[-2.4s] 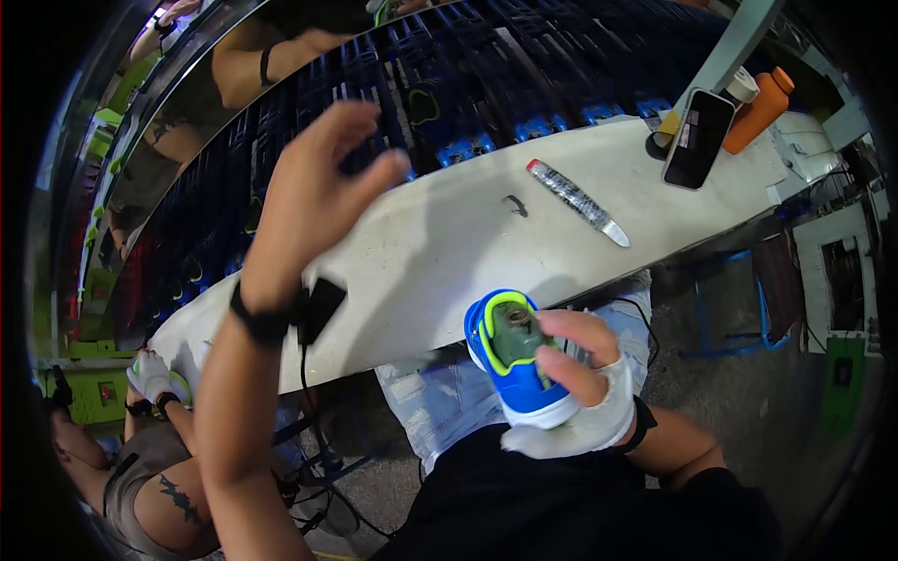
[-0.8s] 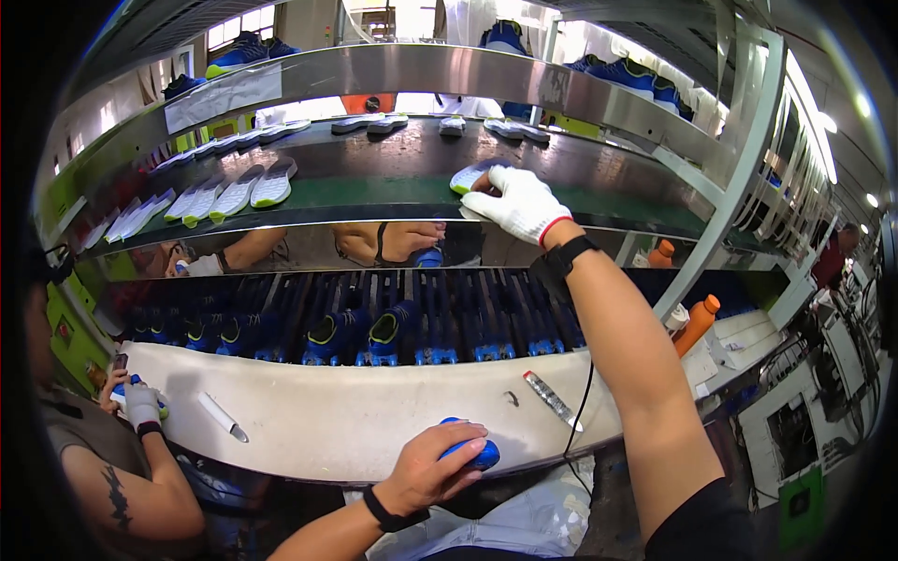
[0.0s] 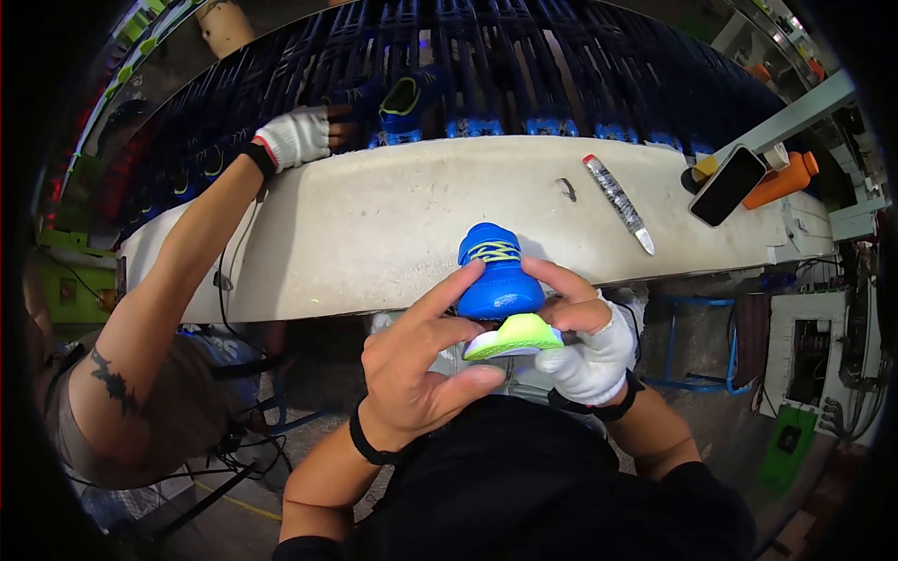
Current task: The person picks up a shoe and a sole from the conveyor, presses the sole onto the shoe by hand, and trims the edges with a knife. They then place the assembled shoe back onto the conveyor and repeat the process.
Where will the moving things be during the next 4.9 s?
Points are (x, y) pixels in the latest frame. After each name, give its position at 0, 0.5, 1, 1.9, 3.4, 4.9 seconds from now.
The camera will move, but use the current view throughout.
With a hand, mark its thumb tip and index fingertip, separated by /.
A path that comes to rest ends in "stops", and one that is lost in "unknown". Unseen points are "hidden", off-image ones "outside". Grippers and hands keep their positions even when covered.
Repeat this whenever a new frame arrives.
blue shoe upper: (497, 273) (495, 277) (469, 272) (433, 297) (440, 268) (512, 259)
white and green sole: (514, 339) (520, 338) (468, 337) (436, 340) (500, 278) (540, 309)
left hand: (502, 353)/(472, 332) (511, 356)/(464, 337) (493, 375)/(451, 281) (435, 358)/(412, 277) (454, 322)/(430, 232) (493, 347)/(514, 236)
right hand: (531, 366)/(547, 322) (512, 355)/(554, 320) (474, 359)/(512, 324) (473, 329)/(498, 296) (541, 249)/(520, 195) (525, 329)/(562, 214)

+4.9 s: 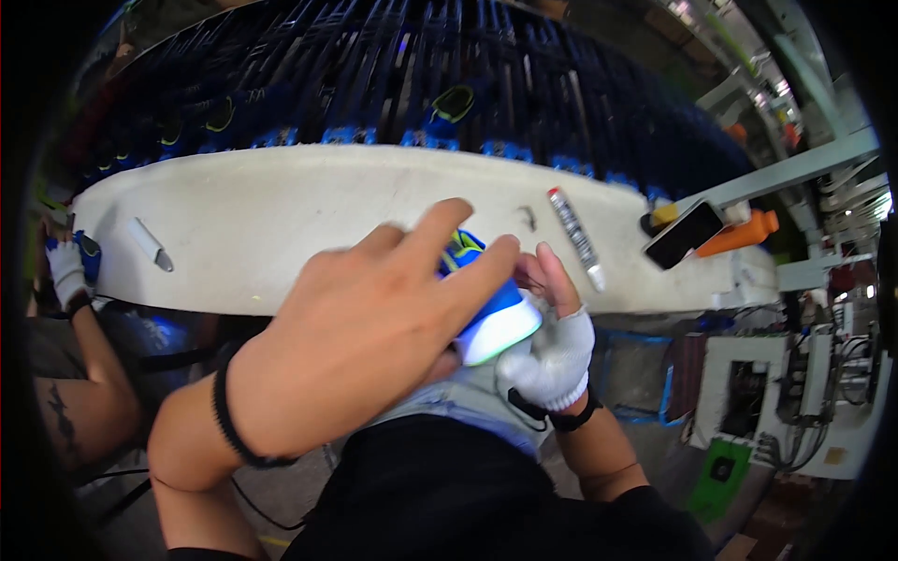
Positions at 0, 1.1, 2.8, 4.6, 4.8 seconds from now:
blue shoe upper: (480, 280) (393, 326) (821, 182) hidden hidden
white and green sole: (501, 332) (376, 381) (793, 208) hidden hidden
blue shoe upper: (452, 109) (452, 109) (464, 228) (530, 283) (518, 286)
left hand: (453, 366)/(490, 259) (381, 382)/(397, 304) (450, 221)/(459, 188) (512, 302)/(526, 266) (501, 305)/(515, 261)
right hand: (487, 351)/(534, 244) (405, 363)/(402, 272) (833, 252)/(816, 161) outside outside

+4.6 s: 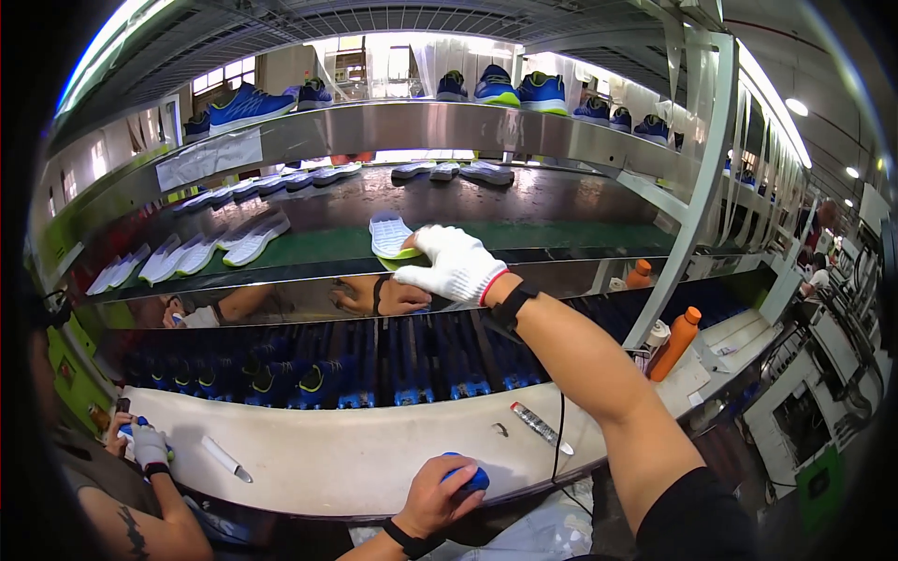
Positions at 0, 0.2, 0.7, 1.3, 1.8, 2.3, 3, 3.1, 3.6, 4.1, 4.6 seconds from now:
blue shoe upper: (467, 477) (457, 480) (436, 485) (443, 483) (441, 483) (420, 488) (403, 498) (409, 498) (464, 488) (459, 494) (400, 483)
white and green sole: (393, 238) (411, 253) (500, 466) (464, 518) (465, 519) (419, 523) (407, 525) (414, 527) (491, 514) (494, 520) (429, 477)
left hand: (484, 494)/(477, 468) (474, 497)/(465, 467) (429, 511)/(427, 489) (457, 527)/(433, 516) (459, 524)/(427, 518) (438, 535)/(414, 472) (411, 531)/(386, 489) (414, 533)/(394, 489) (471, 528)/(457, 512) (468, 530)/(450, 517) (417, 508)/(403, 457)
right hand: (409, 269)/(414, 247) (443, 281)/(440, 266) (514, 465)/(516, 457) (470, 531)/(483, 508) (467, 527)/(486, 508) (428, 533)/(444, 513) (432, 522)/(448, 508) (437, 525)/(451, 506) (477, 545)/(482, 486) (485, 541)/(490, 502) (441, 504)/(424, 441)

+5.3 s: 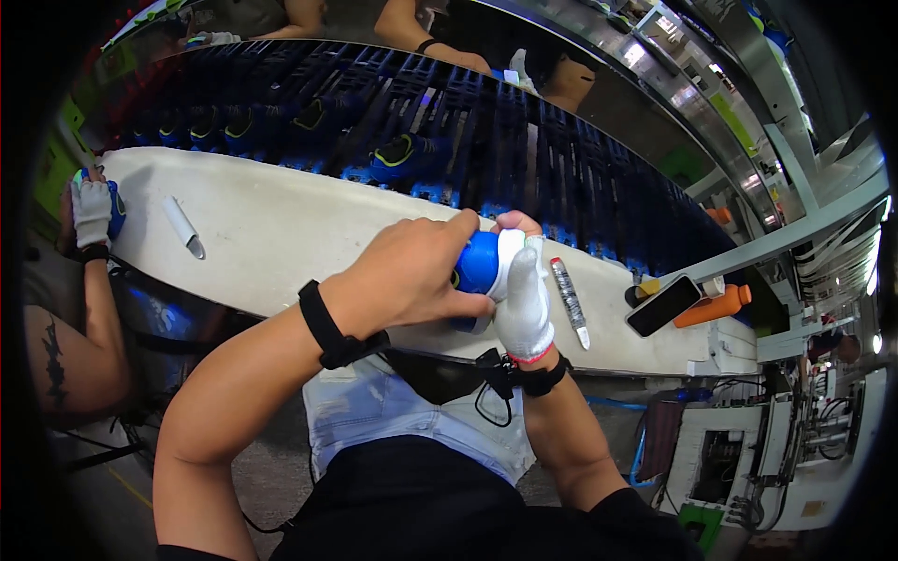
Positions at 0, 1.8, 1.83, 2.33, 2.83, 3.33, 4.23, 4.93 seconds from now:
blue shoe upper: (474, 266) (423, 340) (428, 340) (423, 345) (532, 344) (652, 282) hidden hidden
white and green sole: (508, 264) (445, 365) (448, 365) (423, 383) (525, 385) (620, 317) outside hidden
blue shoe upper: (407, 154) (407, 154) (407, 154) (407, 154) (463, 162) (476, 189) (486, 320) (457, 319)
white and green sole: hidden hidden hidden hidden outside outside outside (534, 370)
left hand: (485, 307)/(468, 243) (423, 398)/(418, 344) (426, 398)/(419, 351) (411, 384)/(420, 362) (473, 181)/(461, 145) (475, 176)/(463, 155) (473, 337)/(498, 307) (433, 356)/(413, 335)
right hand: (532, 249)/(499, 218) (438, 378)/(447, 311) (440, 374)/(446, 294) (429, 382)/(419, 303) (493, 403)/(560, 329) (635, 336)/(694, 300) outside (568, 385)/(564, 358)

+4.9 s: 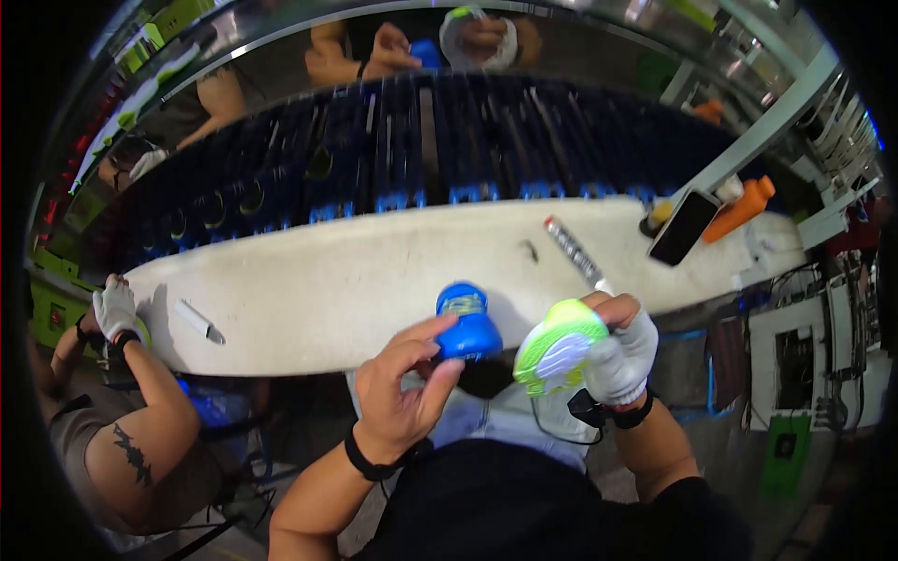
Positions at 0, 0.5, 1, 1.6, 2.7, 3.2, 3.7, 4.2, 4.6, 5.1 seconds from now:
blue shoe upper: (466, 323) (476, 329) (465, 326) (420, 343) (487, 351) (439, 344) (408, 297) (475, 274) (538, 314) (440, 361)
white and green sole: (558, 346) (492, 380) (473, 373) (420, 382) (533, 396) (483, 372) (477, 272) (523, 251) (568, 296) (453, 403)
left hand: (460, 360)/(434, 348) (490, 394)/(455, 378) (467, 385)/(429, 380) (427, 398)/(404, 321) (512, 401)/(484, 390) (426, 383)/(419, 329) (442, 329)/(415, 258) (489, 310)/(456, 256) (539, 330)/(525, 277) (473, 440)/(450, 341)
right hand: (593, 353)/(586, 326) (495, 399)/(520, 372) (479, 391)/(514, 365) (453, 390)/(471, 366) (513, 422)/(529, 376) (568, 284)/(531, 288) (480, 258)/(463, 222) (536, 245)/(498, 215) (546, 260)/(543, 216) (469, 392)/(496, 369)

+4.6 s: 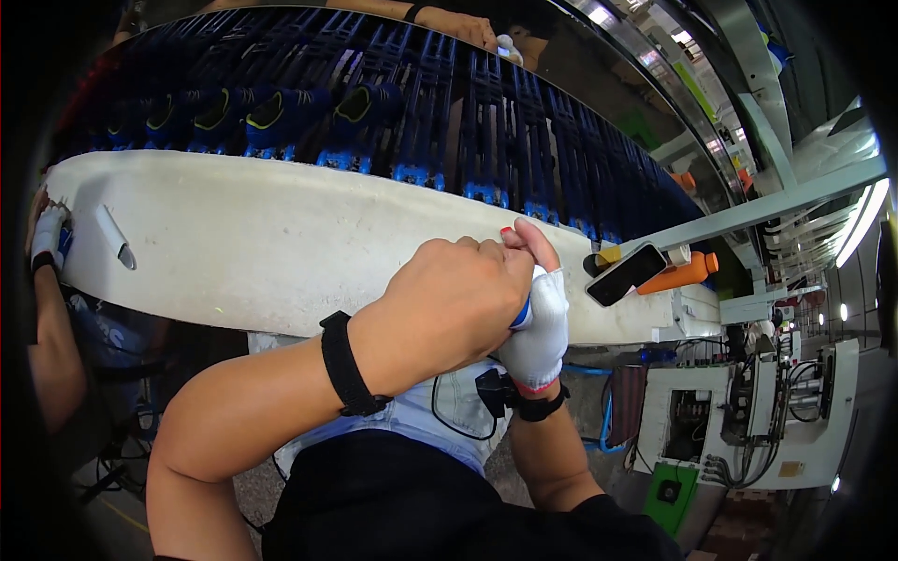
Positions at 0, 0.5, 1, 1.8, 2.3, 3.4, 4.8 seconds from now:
blue shoe upper: (521, 311) (407, 339) (367, 334) (369, 348) (487, 308) hidden hidden
white and green sole: (533, 302) (404, 388) (350, 386) (370, 389) (490, 345) hidden hidden
blue shoe upper: (362, 107) (362, 107) (362, 107) (362, 107) (362, 107) (367, 96) (331, 241)
left hand: (501, 328)/(505, 272) (425, 431)/(422, 320) (368, 406)/(366, 318) (374, 403)/(368, 340) (409, 299)/(399, 311) (329, 122)/(333, 96) (413, 272)/(433, 234)
right hand: (532, 262)/(526, 220) (414, 378)/(451, 359) (385, 382)/(404, 384) (395, 327)/(384, 293) (471, 374)/(547, 293) outside outside

